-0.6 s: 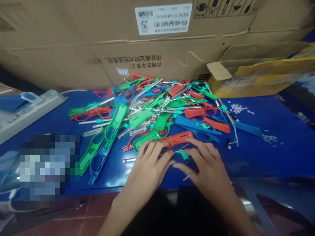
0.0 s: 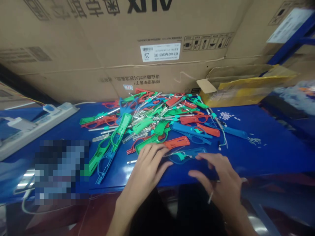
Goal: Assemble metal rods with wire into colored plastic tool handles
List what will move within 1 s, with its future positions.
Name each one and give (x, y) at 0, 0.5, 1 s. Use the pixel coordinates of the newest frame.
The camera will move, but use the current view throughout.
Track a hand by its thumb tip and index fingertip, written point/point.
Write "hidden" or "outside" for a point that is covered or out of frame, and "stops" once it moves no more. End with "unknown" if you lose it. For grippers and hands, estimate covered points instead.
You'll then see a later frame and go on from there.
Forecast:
short thin silver rod: (210, 197) (226, 169) hidden
left hand: (170, 162)/(171, 151) (162, 156)/(163, 157) (156, 149)/(158, 151)
right hand: (191, 167)/(199, 155) (209, 150)/(206, 141) (164, 107)/(163, 102)

